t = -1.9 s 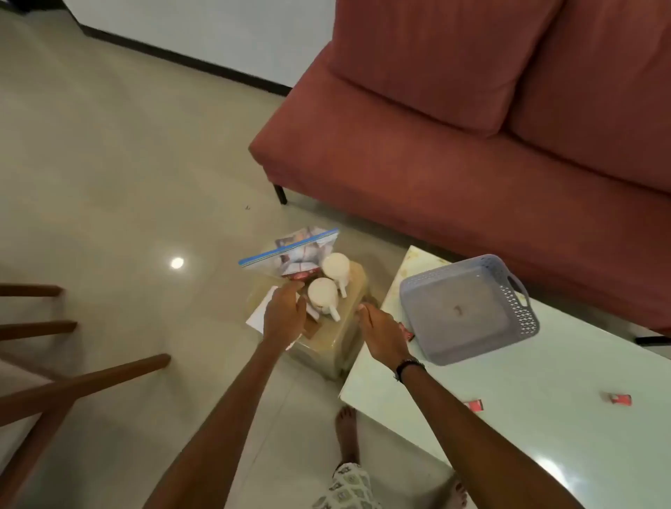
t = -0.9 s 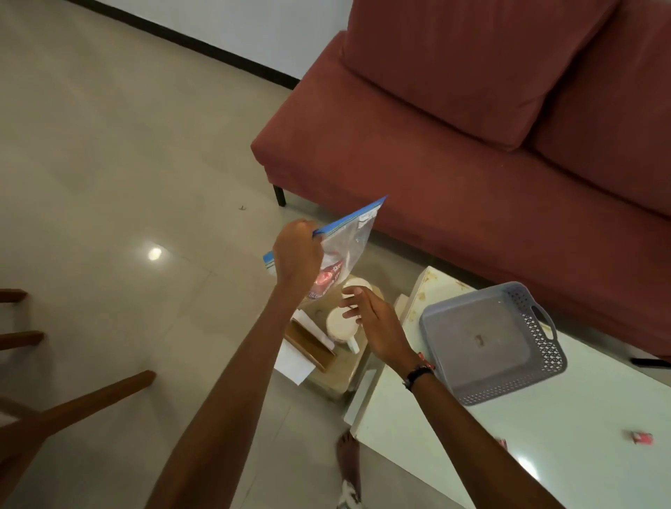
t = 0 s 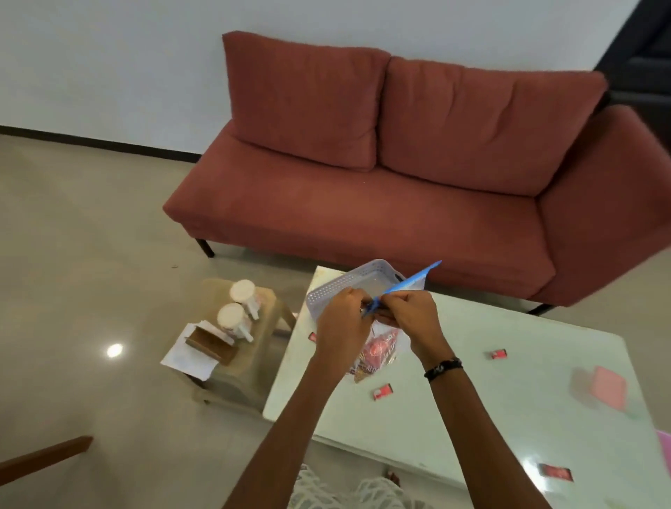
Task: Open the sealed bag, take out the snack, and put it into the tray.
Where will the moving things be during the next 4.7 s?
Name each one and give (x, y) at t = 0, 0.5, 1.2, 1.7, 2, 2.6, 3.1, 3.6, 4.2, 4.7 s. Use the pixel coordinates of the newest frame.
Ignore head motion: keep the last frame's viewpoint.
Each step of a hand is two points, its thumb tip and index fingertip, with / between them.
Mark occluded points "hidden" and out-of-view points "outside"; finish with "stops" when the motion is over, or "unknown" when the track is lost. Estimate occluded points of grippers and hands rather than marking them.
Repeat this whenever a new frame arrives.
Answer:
clear zip bag with blue seal: (382, 325) (442, 356) (440, 351) (444, 375) (432, 374) (436, 383) (439, 389) (427, 386) (445, 430) (449, 427)
left hand: (376, 305)/(369, 301) (434, 318)/(443, 324) (446, 333)/(441, 326) (437, 331)/(440, 330) (437, 334)/(424, 328) (437, 349)/(436, 354) (443, 360)/(440, 360) (431, 373)/(425, 373) (443, 399)/(446, 417) (450, 397)/(455, 428)
right hand: (381, 298)/(375, 302) (435, 301)/(435, 311) (443, 312)/(457, 334) (452, 301)/(463, 328) (447, 304)/(444, 324) (443, 334)/(444, 345) (453, 351)/(451, 368) (433, 423)/(440, 391) (444, 406)/(442, 412) (454, 411)/(457, 434)

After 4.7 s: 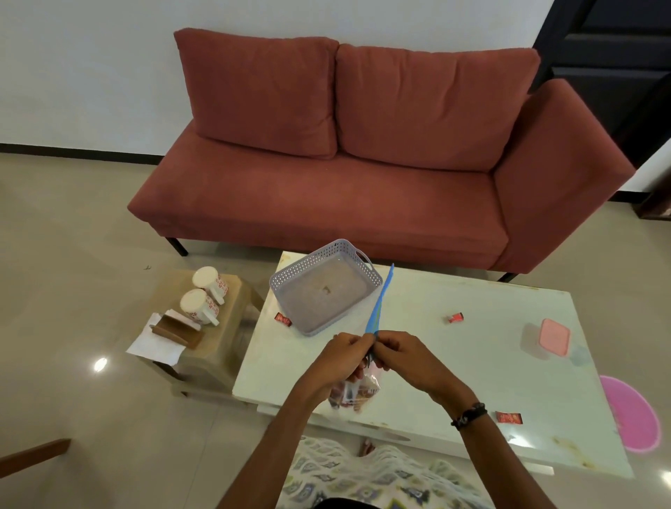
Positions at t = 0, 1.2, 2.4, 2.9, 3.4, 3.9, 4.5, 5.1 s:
clear zip bag with blue seal: (365, 357) (358, 336) (364, 358) (350, 365) (365, 360) (354, 340) (321, 259) (315, 262)
red and yellow snack packet: hidden hidden hidden hidden hidden (352, 311) (355, 182) (350, 251)
left hand: (369, 334)/(372, 359) (360, 319)/(351, 334) (348, 318)/(344, 320) (325, 310)/(327, 326) (335, 313)/(334, 315) (315, 290)/(318, 305) (284, 240)/(291, 254) (289, 257)/(295, 264)
right hand: (372, 345)/(374, 364) (370, 328)/(383, 347) (377, 303)/(384, 316) (376, 339)/(368, 340) (396, 403)/(380, 396) (364, 301)/(366, 296) (367, 179)/(380, 181) (356, 250)/(359, 251)

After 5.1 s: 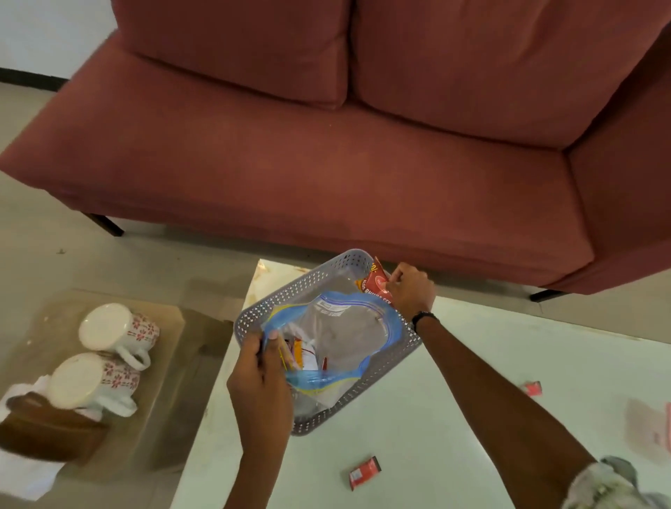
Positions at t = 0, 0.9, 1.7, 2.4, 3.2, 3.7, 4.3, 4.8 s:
clear zip bag with blue seal: (327, 346) (300, 361) (301, 402) (314, 379) (329, 358) (321, 355) (315, 358) (311, 395)
red and yellow snack packet: hidden hidden (296, 365) (370, 340) (421, 320) (392, 321) (389, 320) (386, 331)
salted peanuts packet: hidden hidden hidden hidden (302, 387) (303, 374) (304, 374) (288, 376)
left hand: (270, 333)/(282, 348) (254, 359)/(259, 378) (255, 386)/(261, 392) (283, 350)/(286, 356) (279, 352)/(280, 354) (274, 351)/(276, 354) (286, 358)/(276, 350) (270, 396)/(266, 389)
right hand: (388, 283)/(392, 284) (305, 366)/(295, 361) (300, 370)/(302, 367) (399, 336)/(384, 328) (421, 316)/(427, 302) (385, 307)/(396, 299) (396, 304)/(403, 297) (280, 374)/(288, 356)

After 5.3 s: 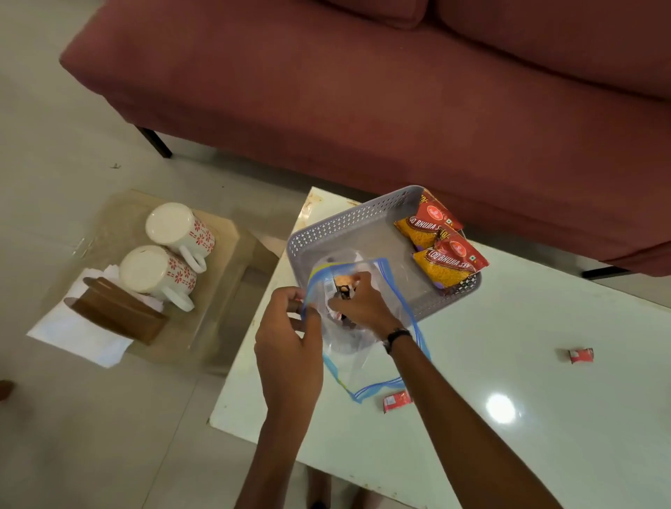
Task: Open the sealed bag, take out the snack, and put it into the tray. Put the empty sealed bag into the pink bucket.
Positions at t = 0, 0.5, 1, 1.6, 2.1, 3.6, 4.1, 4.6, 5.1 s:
clear zip bag with blue seal: (362, 331) (380, 309) (367, 306) (364, 302) (371, 288) (372, 316) (427, 348) outside hidden
salted peanuts packet: (344, 294) (377, 297) (407, 282) (416, 251) (402, 253) (413, 247) stops
left hand: (312, 301)/(310, 295) (343, 276)/(337, 269) (330, 283)/(323, 273) (322, 293)/(317, 275) (331, 282)/(320, 264) (342, 333)/(302, 299) (281, 326)/(263, 274) (249, 304)/(268, 337) unknown
right hand: (332, 299)/(346, 281) (388, 286)/(371, 267) (415, 311)/(422, 258) (420, 259)/(416, 237) (421, 244)/(400, 220) (446, 367)/(445, 358) (576, 397)/(583, 377) unknown

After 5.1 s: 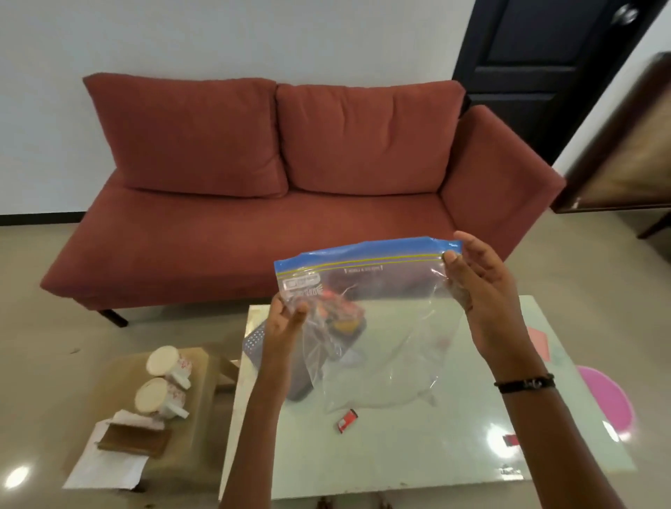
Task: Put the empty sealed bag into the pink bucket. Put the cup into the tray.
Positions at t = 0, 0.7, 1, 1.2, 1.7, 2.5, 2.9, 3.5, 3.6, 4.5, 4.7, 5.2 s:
clear zip bag with blue seal: (372, 323) (507, 310) (579, 311) (589, 323) (587, 354) (634, 381) (590, 380) (593, 381) (593, 381) (593, 381) (593, 381) hidden
left hand: (311, 302)/(307, 293) (474, 283)/(463, 287) (559, 320)/(546, 312) (559, 316)/(551, 308) (535, 340)/(545, 331) (631, 373)/(619, 359) (614, 407)/(612, 398) (617, 400)/(611, 399) (626, 389)/(624, 387) (458, 365)/(461, 357) (406, 378)/(409, 370) (342, 381)/(346, 373)
right hand: (448, 255)/(451, 233) (581, 311)/(573, 305) (665, 304)/(654, 296) (658, 320)/(645, 305) (651, 362)/(633, 356) (663, 412)/(662, 403) (613, 420)/(602, 406) (624, 412)/(612, 407) (633, 405)/(621, 398) (483, 361)/(474, 358) (436, 368)/(427, 365) (378, 358)/(370, 359)

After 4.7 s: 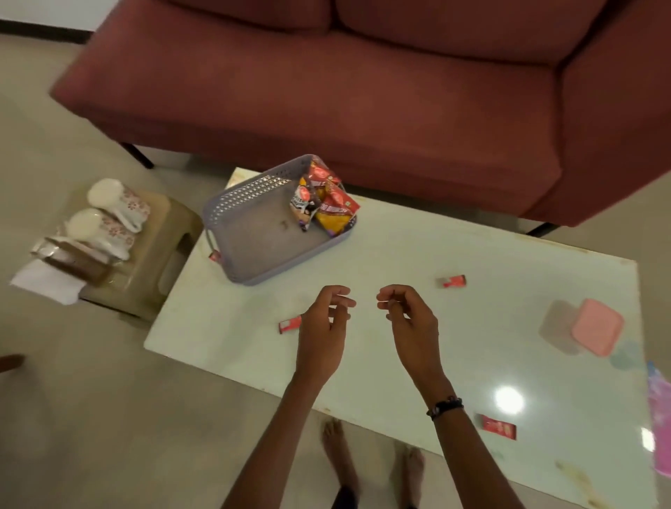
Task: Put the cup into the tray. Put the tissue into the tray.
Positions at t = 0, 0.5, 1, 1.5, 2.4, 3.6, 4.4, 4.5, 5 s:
white mug with red flowers: (100, 231) (100, 231) (100, 231) (97, 230) (169, 178) (270, 202) stops
white mug with red flowers: (117, 200) (117, 200) (117, 200) (116, 198) (220, 194) (288, 231) stops
left hand: (340, 301)/(351, 293) (258, 275)/(264, 267) (124, 258)/(116, 250) (111, 235)/(113, 235) (166, 198)/(167, 205) (249, 221)/(256, 214) (154, 220)/(159, 210) (116, 229)/(118, 217) (42, 251)/(24, 253)
right hand: (395, 304)/(382, 295) (318, 263)/(306, 261) (180, 236)/(168, 236) (124, 225)/(125, 220) (205, 224)/(205, 236) (263, 244)/(267, 243) (202, 237)/(198, 232) (162, 230)/(156, 226) (50, 248)/(56, 245)

